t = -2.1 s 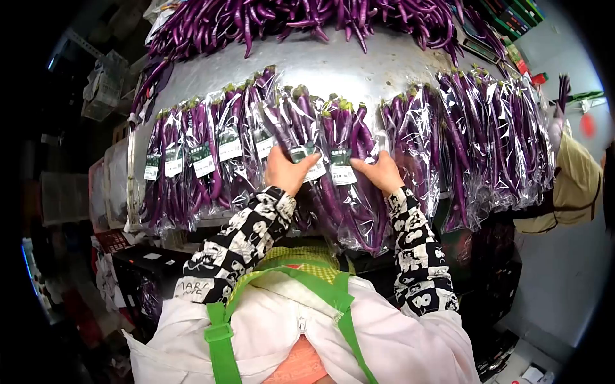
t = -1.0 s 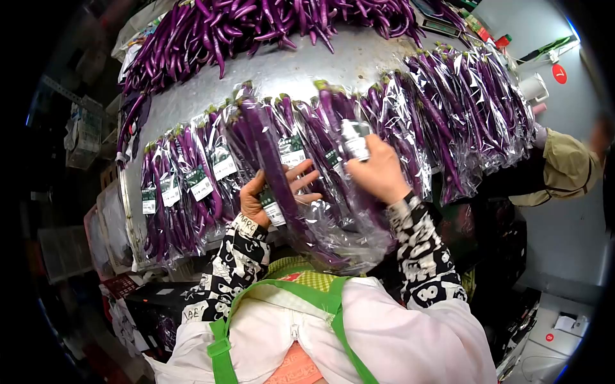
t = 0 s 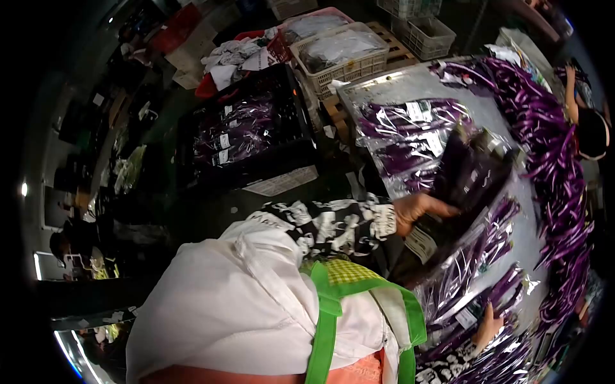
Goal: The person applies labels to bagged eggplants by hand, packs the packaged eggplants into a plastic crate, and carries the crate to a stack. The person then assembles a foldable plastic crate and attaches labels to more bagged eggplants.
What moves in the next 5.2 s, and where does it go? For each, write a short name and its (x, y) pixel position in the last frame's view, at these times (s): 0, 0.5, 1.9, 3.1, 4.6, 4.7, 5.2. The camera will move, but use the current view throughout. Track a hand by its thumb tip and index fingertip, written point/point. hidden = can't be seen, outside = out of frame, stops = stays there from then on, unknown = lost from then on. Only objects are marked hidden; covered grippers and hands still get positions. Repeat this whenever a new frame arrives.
bag of eggplants: (447, 206) (204, 72) hidden hidden hidden hidden hidden
bag of eggplants: (476, 202) (239, 74) hidden hidden hidden hidden hidden
bag of eggplants: (480, 312) (393, 99) hidden (309, 120) (309, 120) hidden hidden
bag of eggplants: (472, 208) (472, 208) (472, 208) (474, 221) (227, 58) (207, 71) (224, 118)
bag of eggplants: (499, 237) (499, 237) (499, 237) (499, 237) (256, 65) (223, 84) (227, 137)
bag of eggplants: (483, 267) (483, 267) (483, 267) (465, 282) (301, 112) (248, 131) (234, 179)
left hand: (449, 212)/(457, 216) (200, 64)/(209, 64) (474, 213)/(485, 201) (488, 229)/(475, 201) (229, 60)/(239, 62) (209, 75)/(217, 76) (226, 112)/(230, 112)
right hand: (491, 303)/(493, 303) (399, 77)/(401, 78) (480, 226)/(498, 237) (476, 267)/(476, 273) (271, 88)/(275, 87) (222, 107)/(225, 102) (218, 158)/(216, 160)

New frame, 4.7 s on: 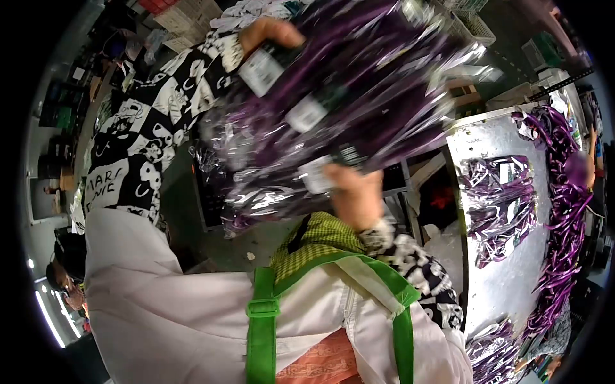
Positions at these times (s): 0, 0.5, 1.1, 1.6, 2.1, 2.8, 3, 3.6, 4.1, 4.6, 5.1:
bag of eggplants: (279, 67) (264, 120) (252, 117) stops
bag of eggplants: (322, 108) (276, 153) (278, 150) (278, 150) (278, 150) hidden hidden hidden hidden hidden hidden
bag of eggplants: (332, 168) (276, 199) (281, 186) stops
bag of eggplants: (500, 171) (500, 171) (500, 171) (500, 171) (500, 171) (496, 174) (495, 177) (500, 118) (271, 147) (263, 155) (263, 155)
bag of eggplants: (502, 204) (502, 204) (502, 204) (502, 204) (502, 204) (502, 204) (502, 204) (499, 197) (495, 161) (326, 112) (352, 131)
bag of eggplants: (504, 235) (504, 235) (504, 235) (504, 235) (504, 235) (513, 264) (529, 258) (504, 211) (506, 175) (335, 122) (363, 134)
left hand: (286, 79)/(296, 81) (269, 112)/(271, 109) (241, 207)/(248, 169) (253, 200)/(248, 167) (366, 137)/(369, 117) (505, 160)/(498, 157) (508, 176)/(498, 166) (509, 128)/(499, 106) (270, 141)/(268, 129) (221, 146)/(210, 136) (217, 143)/(213, 144)
right hand: (335, 166)/(334, 150) (274, 193)/(269, 193) (281, 184)/(276, 190) (359, 130)/(376, 133) (498, 196)/(513, 201) (514, 265)/(509, 267) (533, 259)/(530, 255) (510, 203)/(509, 202) (508, 172)/(513, 169) (333, 133)/(343, 117) (356, 147)/(372, 132)

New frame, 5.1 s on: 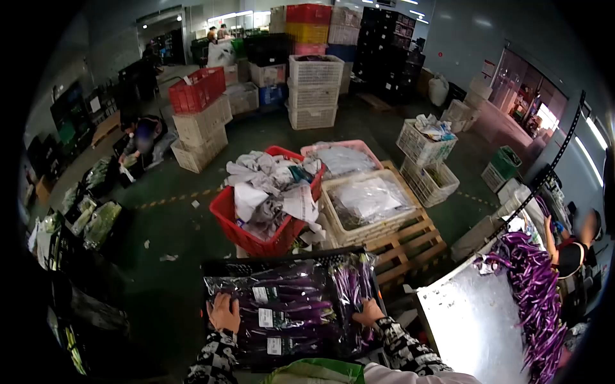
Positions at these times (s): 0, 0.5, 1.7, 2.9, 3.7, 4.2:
black plastic crate: (291, 309) (297, 309) (212, 304) (173, 159) (242, 108) (280, 96)
bag of eggplants: (269, 286) (267, 289) (168, 276) (158, 134) (238, 82) (280, 72)
bag of eggplants: (281, 344) (281, 346) (198, 341) (156, 179) (223, 116) (260, 100)
bag of eggplants: (276, 317) (274, 317) (180, 308) (155, 151) (231, 94) (271, 82)
bag of eggplants: (357, 305) (354, 295) (234, 310) (197, 138) (249, 96) (283, 84)
left hand: (234, 299)/(228, 297) (226, 302)/(203, 308) (137, 283)/(136, 295) (127, 155)/(123, 159) (216, 86)/(217, 86) (262, 73)/(261, 73)
right hand: (353, 316)/(363, 303) (364, 313)/(366, 300) (284, 331)/(291, 327) (209, 141)/(218, 142) (262, 108)/(266, 109) (288, 96)/(294, 99)

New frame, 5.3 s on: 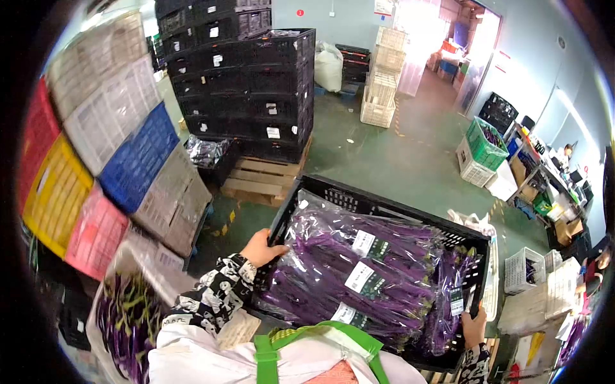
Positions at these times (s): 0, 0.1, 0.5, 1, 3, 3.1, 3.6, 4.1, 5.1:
black plastic crate: (370, 274) (382, 246) (392, 155) (358, 124) hidden (284, 33) (269, 17) (268, 18) (273, 12)
bag of eggplants: (367, 240) (378, 215) (383, 143) (350, 117) hidden hidden hidden hidden hidden
bag of eggplants: (346, 314) (361, 286) (385, 188) (365, 149) hidden hidden hidden hidden hidden
bag of eggplants: (357, 278) (372, 251) (386, 167) (359, 133) hidden hidden hidden hidden hidden
bag of eggplants: (449, 300) (453, 272) (447, 166) (405, 119) hidden hidden hidden hidden hidden
left hand: (287, 249)/(275, 241) (305, 223)/(295, 215) (337, 150)/(327, 149) (318, 127)/(310, 131) unknown
right hand: (464, 313)/(470, 310) (468, 291)/(474, 286) (463, 190)/(465, 187) (421, 137)/(422, 136) unknown

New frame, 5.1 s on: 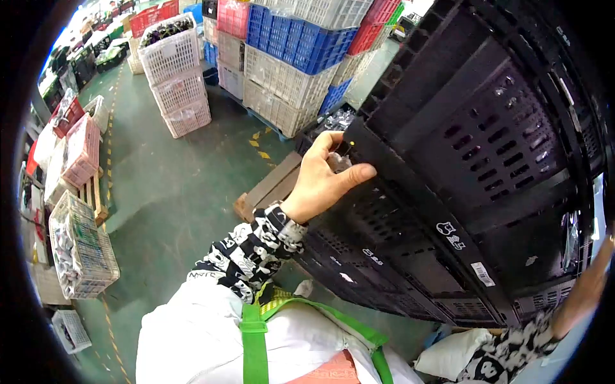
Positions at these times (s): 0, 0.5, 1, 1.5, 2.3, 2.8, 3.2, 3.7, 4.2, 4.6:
black plastic crate: (490, 163) (484, 137) (481, 124) (478, 115) (430, 61) hidden hidden hidden hidden hidden
left hand: (368, 161)/(355, 139) (379, 167)/(354, 147) (379, 175)/(353, 149) (375, 179)/(356, 149) (232, 201)/(236, 202) unknown

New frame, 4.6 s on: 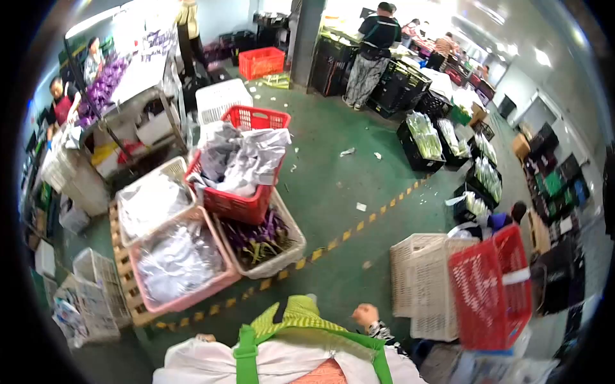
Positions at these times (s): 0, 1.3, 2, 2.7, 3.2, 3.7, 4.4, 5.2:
folded black plastic crate: hidden (216, 84) (216, 84) (216, 84) (219, 83) (222, 69) (221, 46) (210, 82)
left hand: (216, 339)/(216, 338) (301, 128)/(300, 128) (263, 82)/(262, 84) (227, 71)/(223, 75) (220, 75)/(214, 80) (220, 74)/(215, 79) (213, 74)/(211, 77) (289, 97)/(291, 100)
right hand: (354, 310)/(355, 312) (373, 138)/(375, 140) (281, 67)/(281, 69) (236, 71)/(237, 72) (215, 85)/(220, 81) (221, 68)/(225, 65) (228, 44)/(219, 45) (215, 80)/(214, 82)

